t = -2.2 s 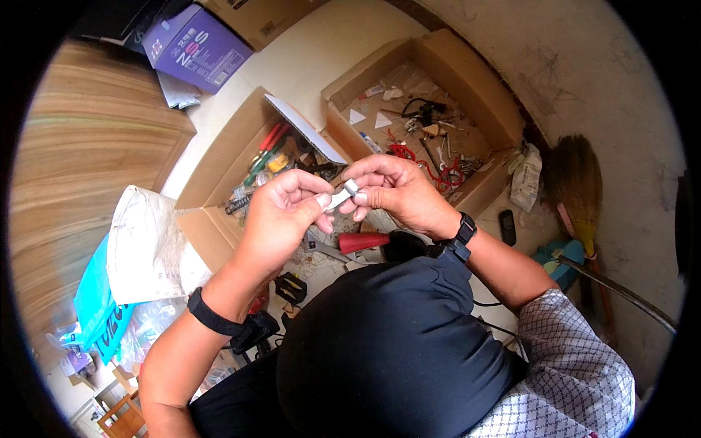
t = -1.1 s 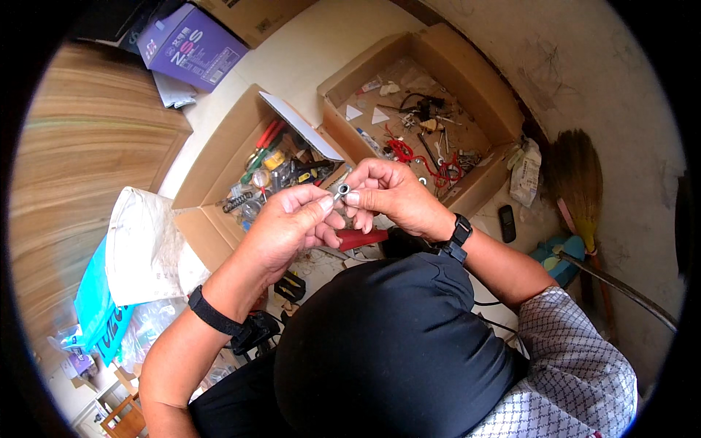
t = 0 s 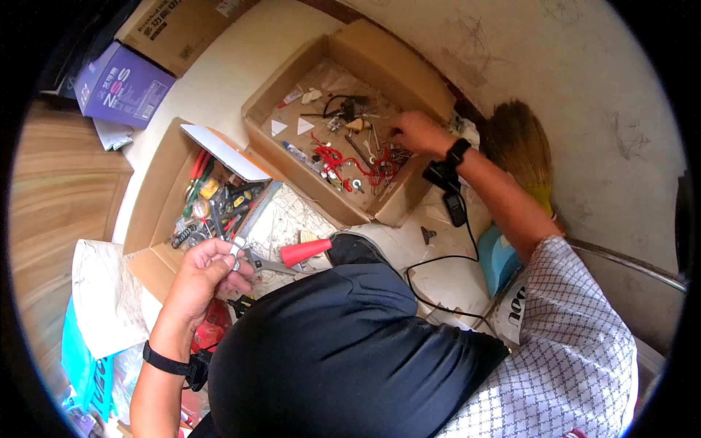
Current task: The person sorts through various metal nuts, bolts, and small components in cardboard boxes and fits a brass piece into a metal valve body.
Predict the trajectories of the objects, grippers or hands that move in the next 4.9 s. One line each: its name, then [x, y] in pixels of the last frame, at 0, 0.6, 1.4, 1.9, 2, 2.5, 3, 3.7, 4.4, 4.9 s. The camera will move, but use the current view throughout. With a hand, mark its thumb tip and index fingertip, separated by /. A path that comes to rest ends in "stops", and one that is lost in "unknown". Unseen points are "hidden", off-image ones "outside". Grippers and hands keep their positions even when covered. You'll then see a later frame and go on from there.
silver metal lever with ring end: [235, 250] [238, 250] [245, 222] [244, 219] [243, 219] [245, 219] [238, 217] [243, 223] [242, 225] [253, 246]
silver metal lever with ring end: hidden [378, 137] [264, 212] [257, 221] [257, 221] [256, 217] [251, 216] [254, 223] [255, 225] [264, 247]
left hand: [233, 257]/[240, 255] [235, 259]/[241, 254] [246, 234]/[250, 225] [246, 232]/[249, 224] [246, 230]/[249, 223] [251, 235]/[246, 226] [244, 228]/[250, 225] [244, 230]/[256, 228] [252, 233]/[256, 232] [265, 255]/[270, 253]
right hand: [395, 143]/[390, 137] [383, 145]/[384, 140] [270, 203]/[254, 199] [264, 211]/[249, 204] [263, 211]/[251, 205] [263, 214]/[257, 205] [261, 212]/[249, 200] [265, 216]/[253, 207] [263, 222]/[259, 216] [270, 251]/[271, 241]

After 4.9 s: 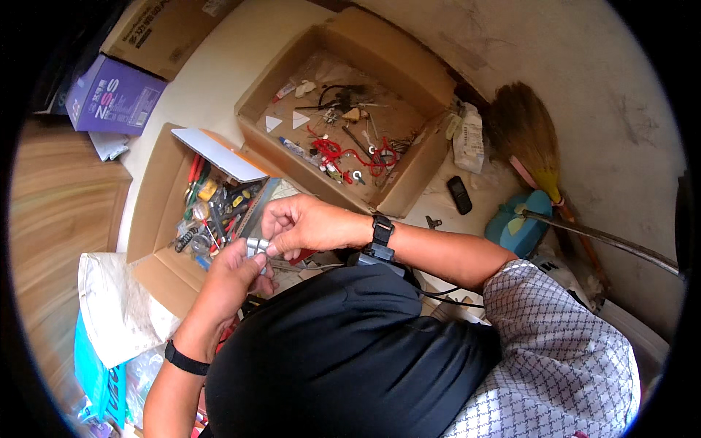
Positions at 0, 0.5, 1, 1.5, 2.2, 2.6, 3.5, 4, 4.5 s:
silver metal lever with ring end: [252, 247] [253, 256] [252, 258] [247, 253] [248, 247] [244, 239] [232, 228] [227, 220] [230, 220]
silver metal lever with ring end: [263, 247] [265, 258] [263, 261] [259, 255] [260, 249] [256, 239] [245, 225] [238, 215] [238, 214]
silver metal lever with ring end: hidden hidden hidden [392, 103] [338, 167] [305, 175] [268, 211] [252, 208] [241, 209]
left hand: [264, 256]/[270, 254] [263, 269]/[268, 265] [262, 271]/[267, 269] [258, 265]/[263, 259] [261, 259]/[265, 257] [259, 248]/[266, 248] [243, 232]/[254, 232] [239, 222]/[252, 219] [242, 224]/[253, 216]
right hand: [269, 251]/[269, 241] [373, 149]/[368, 142] [379, 149]/[376, 141] [393, 97]/[381, 93] [352, 173]/[329, 170] [322, 177]/[302, 184] [275, 212]/[273, 215] [264, 212]/[264, 208] [259, 222]/[258, 216]

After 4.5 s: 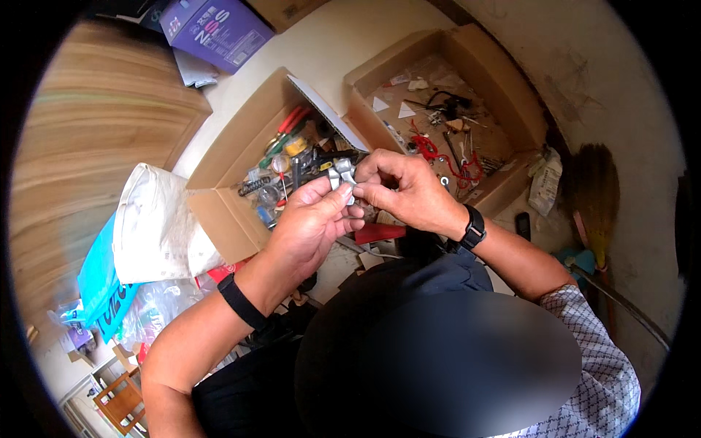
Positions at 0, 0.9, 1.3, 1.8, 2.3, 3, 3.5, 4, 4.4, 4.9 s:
silver metal lever with ring end: [333, 178] [271, 175] hidden hidden hidden hidden hidden hidden hidden hidden
silver metal lever with ring end: [343, 175] [280, 174] hidden hidden hidden hidden hidden hidden hidden hidden
silver metal lever with ring end: [347, 172] [286, 178] hidden hidden hidden hidden hidden hidden hidden hidden
left hand: [345, 185]/[357, 183] [273, 184]/[284, 184] [120, 221]/[119, 217] [149, 181]/[151, 172] [255, 217]/[258, 208] [257, 228]/[259, 218] [265, 227]/[268, 219] [268, 229]/[271, 222] [274, 235]/[277, 229] [272, 238]/[275, 232]
right hand: [361, 190]/[362, 184] [387, 188]/[382, 186] [437, 181]/[434, 184] [508, 149]/[507, 141] [488, 166]/[487, 156] [486, 135]/[483, 129] [483, 136]/[484, 130] [494, 126]/[489, 119] [484, 146]/[487, 145] [497, 145]/[498, 139]

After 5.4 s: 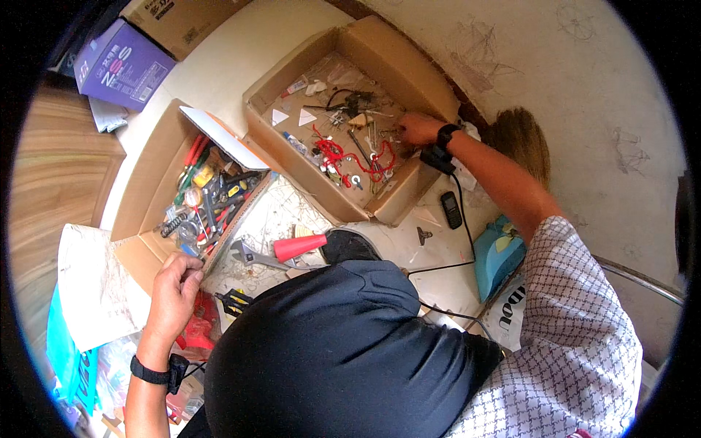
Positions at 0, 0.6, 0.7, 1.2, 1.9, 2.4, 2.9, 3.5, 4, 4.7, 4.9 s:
bunch of three steel bolts: hidden [335, 152] [323, 161] [290, 183] [224, 212] [226, 210] [225, 208] [221, 195] hidden hidden hidden
cardboard box of hand tools: [195, 195] [195, 195] [195, 195] [195, 195] [195, 195] [195, 195] [195, 195] [195, 195] [209, 194] stops
left hand: [196, 276]/[197, 269] [201, 271]/[201, 263] [203, 272]/[203, 264] [204, 273]/[204, 265] [212, 251]/[220, 235] [219, 258]/[226, 255] [221, 258]/[229, 255] [234, 235]/[240, 228] [240, 304]/[232, 286] [248, 304]/[244, 290] [245, 307]/[238, 290]
right hand: [406, 139]/[408, 137] [340, 135]/[319, 139] [332, 130]/[306, 146] [308, 132]/[263, 159] [245, 147]/[192, 188] [245, 142]/[192, 185] [255, 126]/[193, 179] [236, 135]/[199, 168] [206, 181]/[199, 186] [191, 183]/[194, 187] [344, 98]/[342, 101]

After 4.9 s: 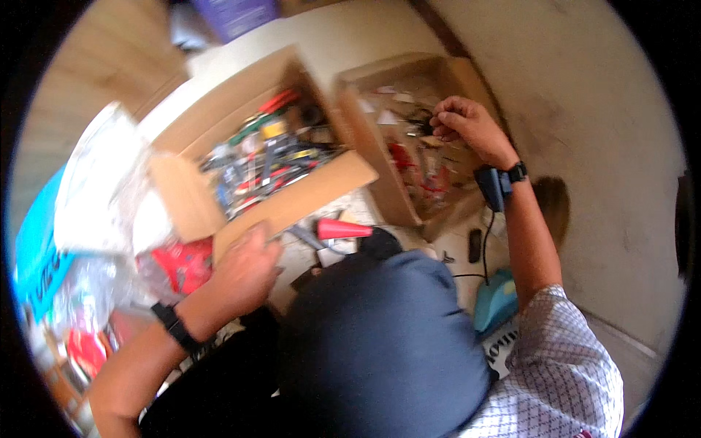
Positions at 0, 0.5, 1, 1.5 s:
small tan wedge-shaped piece: [435, 141] [435, 141] [452, 136] hidden
left hand: [273, 269]/[273, 250] [273, 259]/[271, 245] [275, 253]/[271, 242] [271, 252]/[268, 242]
right hand: [440, 117]/[436, 118] [441, 152]/[441, 142] [443, 143]/[442, 136] [409, 178]/[408, 172]

